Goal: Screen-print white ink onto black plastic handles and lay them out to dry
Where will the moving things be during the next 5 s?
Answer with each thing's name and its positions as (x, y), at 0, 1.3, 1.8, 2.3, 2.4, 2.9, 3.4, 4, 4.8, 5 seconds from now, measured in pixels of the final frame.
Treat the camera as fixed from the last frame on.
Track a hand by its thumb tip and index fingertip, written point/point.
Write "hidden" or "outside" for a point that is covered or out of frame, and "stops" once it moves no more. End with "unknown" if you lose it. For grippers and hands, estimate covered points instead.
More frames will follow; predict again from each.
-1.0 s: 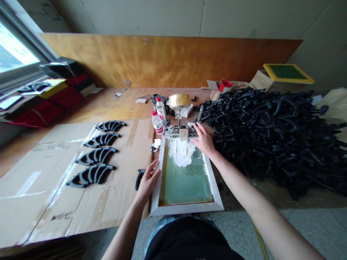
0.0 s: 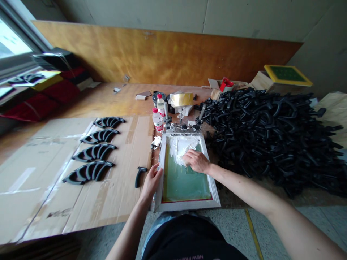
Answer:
screen printing frame with green mesh: (185, 171) (186, 135) (186, 135) (187, 161) (187, 170) (184, 169) (185, 169) (188, 140) (176, 136) (176, 136)
small wooden squeegee: (186, 157) (190, 126) (190, 126) (190, 126) (190, 126) (187, 155) (187, 159) (191, 124) stops
black plastic handle: hidden hidden (187, 156) hidden hidden hidden hidden (187, 156) (132, 180) (122, 185)
left hand: (163, 168)/(161, 164) (134, 173)/(133, 183) (140, 156)/(142, 161) (147, 150)/(157, 149) (156, 162)/(159, 159) (162, 170)/(160, 164) (163, 169)/(160, 164) (148, 137)/(155, 135) unknown
right hand: (188, 159)/(184, 160) (221, 164)/(218, 161) (194, 157)/(190, 155) (207, 142)/(205, 143) (206, 136)/(205, 131) (189, 156)/(187, 157) (187, 160)/(183, 160) (202, 145)/(201, 143) (234, 151)/(229, 150) (226, 155)/(224, 152)

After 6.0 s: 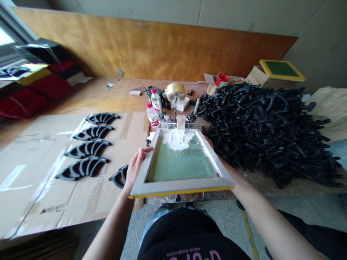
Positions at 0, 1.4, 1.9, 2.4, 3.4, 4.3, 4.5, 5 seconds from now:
screen printing frame with green mesh: (179, 160) (180, 153) (176, 128) (176, 128) (182, 157) (180, 164) (180, 164) (184, 129)
small wooden squeegee: (181, 123) (181, 123) (181, 123) (181, 123) (181, 123) (177, 148) (179, 147) (180, 117)
black plastic handle: hidden hidden (175, 151) (109, 192) (111, 187) stops
black plastic handle: hidden hidden hidden (218, 144) hidden hidden hidden (179, 149)
left hand: (144, 151)/(152, 150) (143, 144)/(150, 144) (167, 155)/(172, 158) (115, 186)/(121, 192) (143, 147)/(153, 149) (156, 164)/(154, 159) (156, 163)/(154, 159) (140, 127)/(148, 126)

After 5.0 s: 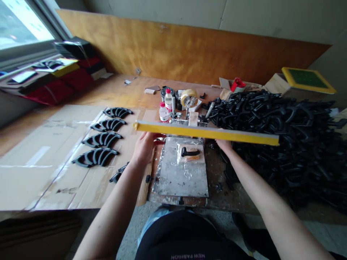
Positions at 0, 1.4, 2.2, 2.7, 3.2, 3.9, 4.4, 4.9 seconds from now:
screen printing frame with green mesh: (196, 132) (199, 131) (199, 131) (199, 131) (192, 158) (186, 165) (186, 165) (198, 129)
small wooden squeegee: (194, 119) (194, 119) (194, 119) (194, 119) (194, 119) (188, 155) (188, 142) (191, 117)
black plastic handle: (190, 152) (111, 186) stops
left hand: (155, 126)/(161, 126) (110, 185)/(115, 192) (150, 161)/(152, 166) (150, 151)/(153, 153) (151, 142)/(160, 145) (163, 162)/(162, 158) (164, 161)/(161, 155) (156, 123)/(162, 123)

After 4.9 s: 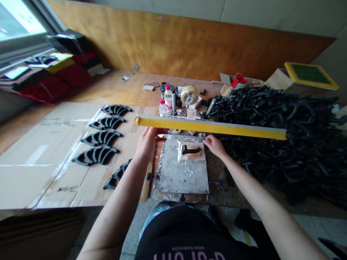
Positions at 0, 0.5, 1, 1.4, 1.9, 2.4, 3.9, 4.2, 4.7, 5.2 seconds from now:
screen printing frame with green mesh: (200, 127) (189, 125) (189, 125) (189, 125) (189, 125) (189, 125) (189, 125) (189, 125) (193, 129) (188, 165)
black plastic handle: (133, 166) (133, 166) (129, 167) (124, 169) (123, 168) (120, 171) (95, 179) stops
black plastic handle: (126, 171) (126, 171) (126, 171) (126, 171) (116, 174) (116, 175) (88, 178) stops
black plastic handle: (120, 176) (120, 176) (120, 176) (113, 180) (106, 182) (106, 180) (82, 179) stops
black plastic handle: (111, 184) (111, 184) (111, 184) (104, 187) (99, 188) (98, 185) (75, 181) stops
black plastic handle: (190, 150) (154, 170) (103, 195) (97, 196) (91, 196) (89, 192) (68, 184) stops
black plastic handle: hidden hidden hidden hidden hidden hidden (225, 151) (197, 150) (185, 150) hidden
left hand: (156, 121)/(162, 121) (155, 170)/(161, 176) (108, 191)/(113, 199) (121, 188)/(120, 183) (121, 182)/(119, 177) (127, 176)/(121, 176) (138, 165)/(130, 157) (147, 164)/(143, 158) (147, 131)/(152, 127) (162, 159)/(162, 154)
right hand: (205, 142)/(205, 139) (160, 178)/(161, 176) (129, 176)/(128, 171) (125, 178)/(131, 174) (129, 175)/(132, 171) (130, 174)/(131, 169) (225, 158)/(224, 153) (203, 153)/(199, 149) (181, 159)/(179, 147) (208, 131)/(209, 123)

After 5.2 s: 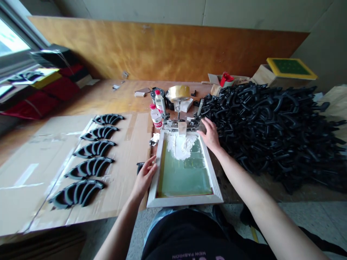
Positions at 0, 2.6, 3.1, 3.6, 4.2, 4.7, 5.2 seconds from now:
screen printing frame with green mesh: (183, 167) (182, 130) (184, 136) (184, 163) (183, 165) (183, 165) (185, 133)
small wooden squeegee: (182, 128) (182, 128) (182, 128) (182, 128) (179, 150) (183, 150) (182, 119)
black plastic handle: hidden (204, 149) (182, 152) hidden hidden hidden (185, 152)
right hand: (200, 131)/(200, 123) (204, 151)/(202, 148) (181, 155)/(179, 150) (208, 143)/(204, 140) (186, 151)/(183, 152) (182, 153)/(181, 152) (202, 137)/(201, 134)

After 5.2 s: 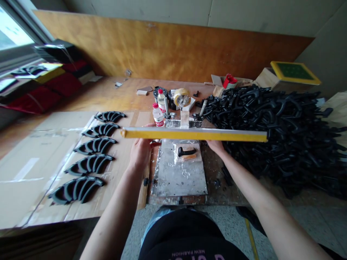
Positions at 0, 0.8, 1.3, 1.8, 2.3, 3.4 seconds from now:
screen printing frame with green mesh: (189, 134) (189, 132) (189, 132) (186, 158) (184, 165) (189, 128)
small wooden squeegee: (184, 119) (184, 119) (184, 119) (184, 119) (185, 149) (186, 115)
black plastic handle: (187, 152) (124, 181) (127, 179) (127, 179) (127, 179) hidden
black plastic handle: hidden (221, 148) (186, 151) hidden hidden (187, 152)
left hand: (148, 127)/(155, 126) (129, 177)/(131, 186) (137, 145)/(140, 150) (147, 148)/(157, 148) (161, 168)/(159, 161) (146, 125)/(157, 126)
right hand: (204, 137)/(203, 135) (225, 146)/(225, 143) (191, 154)/(186, 152) (204, 144)/(201, 145) (189, 149)/(186, 151) (202, 140)/(201, 138)

